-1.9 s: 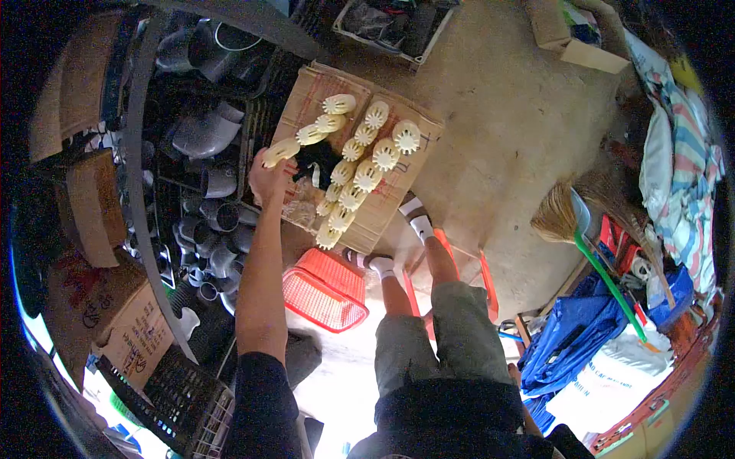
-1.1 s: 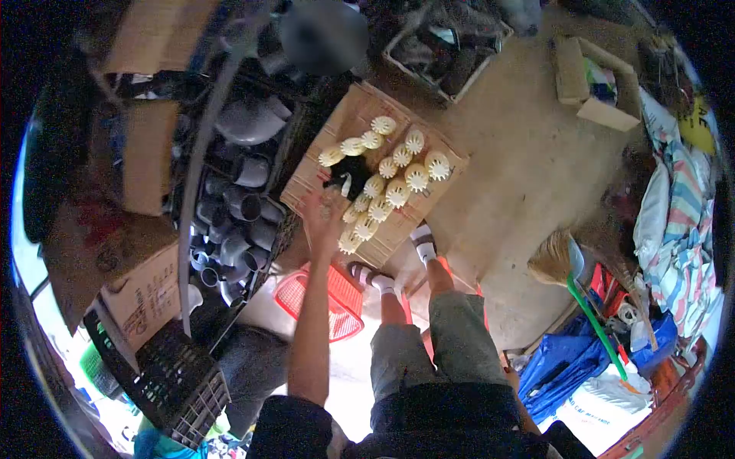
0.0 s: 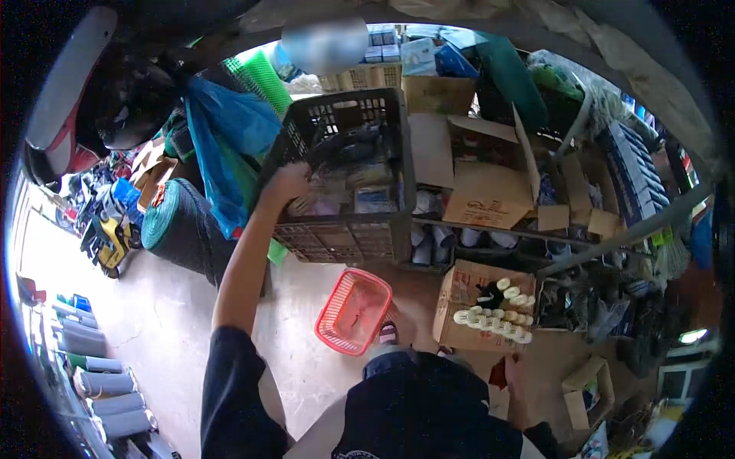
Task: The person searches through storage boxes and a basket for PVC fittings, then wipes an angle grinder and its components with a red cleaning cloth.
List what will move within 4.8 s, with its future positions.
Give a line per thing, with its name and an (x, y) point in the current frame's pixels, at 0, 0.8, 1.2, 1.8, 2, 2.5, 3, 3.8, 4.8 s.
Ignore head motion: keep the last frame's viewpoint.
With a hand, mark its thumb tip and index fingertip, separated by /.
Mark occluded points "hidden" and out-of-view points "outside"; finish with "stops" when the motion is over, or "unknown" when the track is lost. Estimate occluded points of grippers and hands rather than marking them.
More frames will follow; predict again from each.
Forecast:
cream slotted plastic foot valve: (302, 203) (319, 171) (413, 298) (470, 309) (467, 300) (479, 324) (467, 300) (481, 329) (485, 334)
red cleaning cloth: (500, 373) (476, 417) (489, 333) (508, 314) (501, 331) (525, 317) (487, 358) (504, 342) (506, 334)
left hand: (311, 190)/(306, 178) (309, 183)/(313, 163) (381, 291)/(403, 273) (460, 303)/(471, 301) (453, 299)/(466, 297) (469, 307)/(481, 301) (455, 290)/(467, 297) (474, 310)/(488, 305) (492, 302)/(495, 295)
right hand: (508, 354)/(511, 352) (493, 402)/(484, 404) (509, 305)/(502, 305) (493, 305)/(513, 298) (490, 313)/(505, 307) (519, 297)/(529, 296) (489, 328)/(501, 325) (491, 330)/(510, 320) (496, 326)/(514, 317)

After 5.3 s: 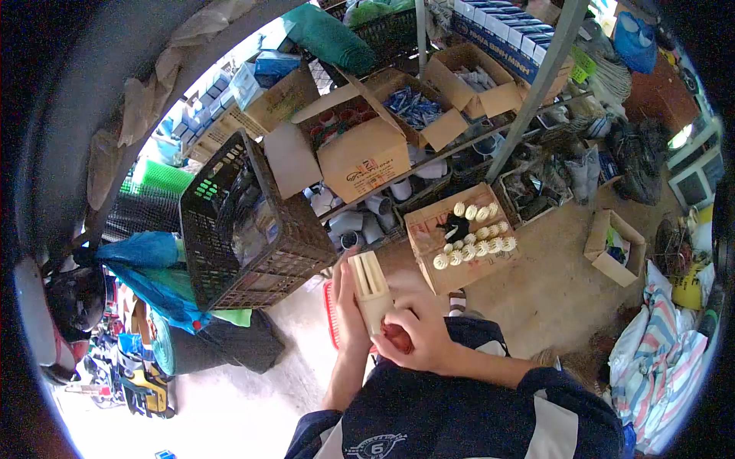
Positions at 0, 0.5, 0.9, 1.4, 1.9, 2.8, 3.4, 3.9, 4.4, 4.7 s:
cream slotted plastic foot valve: (372, 294) (393, 309) (398, 308) (404, 297) (406, 272) (442, 294) (406, 259) (409, 267) (475, 279) (483, 258)
red cleaning cloth: (396, 337) (410, 298) (420, 288) (433, 285) (434, 310) (478, 263) (437, 306) (432, 308) (447, 317) (503, 321)
left hand: (341, 268)/(362, 253) (369, 282)/(388, 274) (374, 283)/(387, 267) (373, 277)/(387, 256) (386, 256)/(394, 242) (416, 266)/(441, 256) (374, 238)/(398, 231) (373, 247)/(392, 230) (470, 267)/(457, 243) (475, 235)/(464, 227)
right hand: (378, 333)/(389, 320) (389, 295)/(401, 282) (395, 283)/(409, 274) (417, 262)/(425, 254) (421, 294)/(437, 278) (462, 249)/(477, 238) (432, 280)/(448, 270) (435, 258)/(425, 268) (448, 274)/(432, 269) (512, 290)/(497, 304)

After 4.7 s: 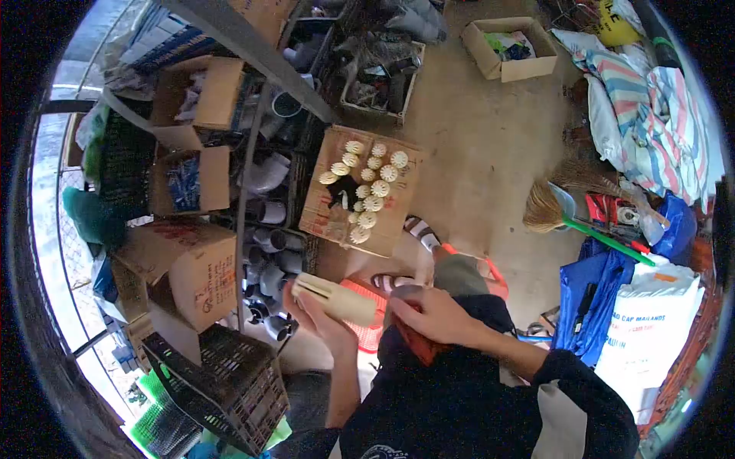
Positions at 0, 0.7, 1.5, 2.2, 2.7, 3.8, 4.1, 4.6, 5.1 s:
cream slotted plastic foot valve: (335, 301) (313, 203) (318, 191) stops
gray slotted PVC foot valve: hidden hidden hidden hidden hidden hidden (186, 416) (275, 458) (314, 425)
red cleaning cloth: (419, 333) (526, 264) (511, 249) (414, 241) (403, 220) hidden hidden (339, 306) (274, 393)
left hand: (302, 294)/(294, 283) (316, 204)/(308, 207) (325, 202)/(310, 199) (413, 326)/(412, 322) (384, 386)/(377, 381) (211, 385)/(200, 385) (187, 413)/(187, 416) (253, 456)/(247, 449) (286, 423)/(303, 398)
right hand: (398, 299)/(404, 309) (524, 234)/(527, 254) (513, 226)/(509, 239) (410, 223)/(411, 238) (403, 224)/(407, 222) (441, 286)/(448, 284) (424, 280)/(432, 278) (325, 297)/(327, 275) (266, 393)/(262, 369)

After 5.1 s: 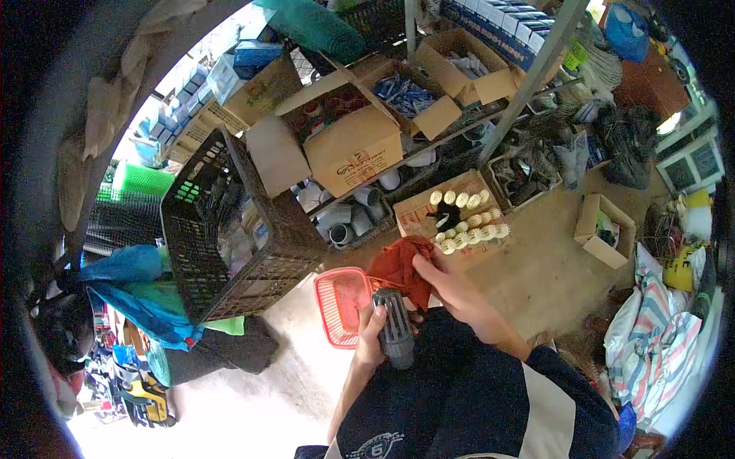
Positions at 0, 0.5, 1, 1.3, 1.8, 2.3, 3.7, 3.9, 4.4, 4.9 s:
gray slotted PVC foot valve: (394, 327) (385, 317) (383, 321) (377, 327) (395, 320) (413, 301) (452, 287) (439, 298) (388, 270) (374, 244)
red cleaning cloth: (403, 269) (407, 273) (407, 280) (450, 224) (472, 262) (485, 232) (501, 305) (494, 290) (435, 234) (398, 237)
left hand: (378, 304)/(402, 298) (363, 296)/(385, 285) (352, 293)/(382, 286) (350, 300)/(380, 296) (380, 298)/(401, 288) (402, 291)/(424, 254) (455, 317)/(468, 272) (453, 322)/(459, 265) (438, 307)/(378, 214) (437, 293)/(343, 159)
right hand: (413, 259)/(407, 244) (430, 281)/(428, 255) (433, 289)/(427, 291) (471, 248)/(471, 240) (495, 228)/(496, 213) (520, 208)/(494, 209) (491, 284)/(473, 264) (491, 279)/(477, 255) (461, 249)/(465, 242) (428, 287)/(435, 258)

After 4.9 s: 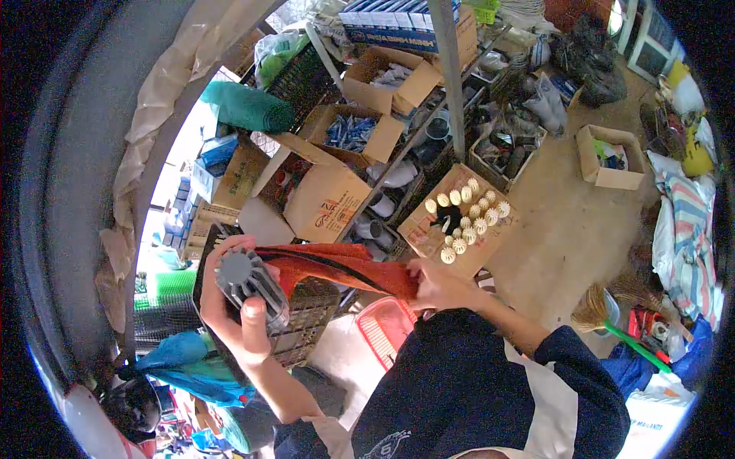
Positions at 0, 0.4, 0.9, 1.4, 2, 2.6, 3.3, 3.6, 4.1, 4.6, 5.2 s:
gray slotted PVC foot valve: (252, 287) (231, 287) (229, 296) (264, 336) (344, 339) (400, 324) (400, 336) (387, 337) (343, 340) (361, 352) (320, 348)
red cleaning cloth: (335, 269) (299, 254) (320, 266) (340, 272) (413, 269) (425, 302) (420, 316) (413, 313) (388, 312) (427, 291) (340, 351)
left hand: (257, 305)/(241, 241) (223, 304)/(210, 239) (204, 305)/(203, 246) (235, 353)/(249, 298) (346, 350)/(352, 316) (414, 342)/(418, 296) (411, 356)/(407, 318) (403, 355)/(396, 313) (344, 352)/(358, 315) (329, 344)/(348, 327) (337, 340)/(353, 316)
right hand: (413, 296)/(412, 268) (375, 294)/(383, 269) (405, 249)/(402, 242) (431, 232)/(425, 228) (436, 232)/(436, 213) (421, 306)/(403, 279) (416, 310)/(400, 279) (407, 311)/(391, 288) (406, 322)/(397, 299) (415, 263)/(414, 280) (361, 369)/(342, 333)

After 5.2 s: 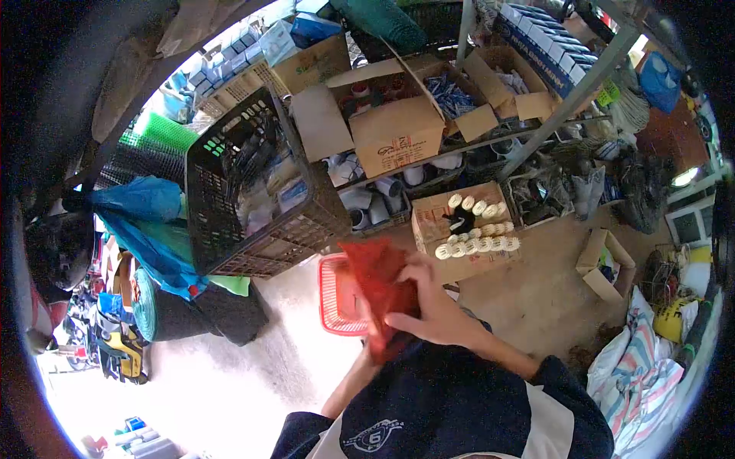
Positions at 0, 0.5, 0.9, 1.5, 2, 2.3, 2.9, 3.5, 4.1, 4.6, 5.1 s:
gray slotted PVC foot valve: (342, 277) (309, 255) (280, 317) (260, 357) (247, 344) (248, 371) (262, 346) (260, 332) (248, 343) (232, 323) (258, 328)
red cleaning cloth: (380, 293) (343, 290) (329, 329) (335, 349) (275, 334) (309, 364) (299, 343) (287, 322) (283, 331) (283, 328) (297, 304)
left hand: (366, 278)/(389, 260) (301, 266)/(316, 239) (260, 307)/(264, 294) (227, 333)/(240, 338) (219, 333)/(230, 336) (215, 354)/(229, 358) (230, 320)/(246, 329) (225, 324)/(234, 323) (215, 334)/(223, 332) (229, 326)/(244, 309) (233, 334)/(244, 315)
right hand: (393, 322)/(393, 274) (363, 313)/(363, 263) (318, 330)/(312, 297) (321, 353)/(310, 340) (284, 353)/(275, 321) (277, 353)/(282, 353) (292, 356)/(282, 326) (296, 335)/(289, 307) (298, 358)/(293, 331) (264, 313)/(279, 315) (305, 335)/(296, 307)

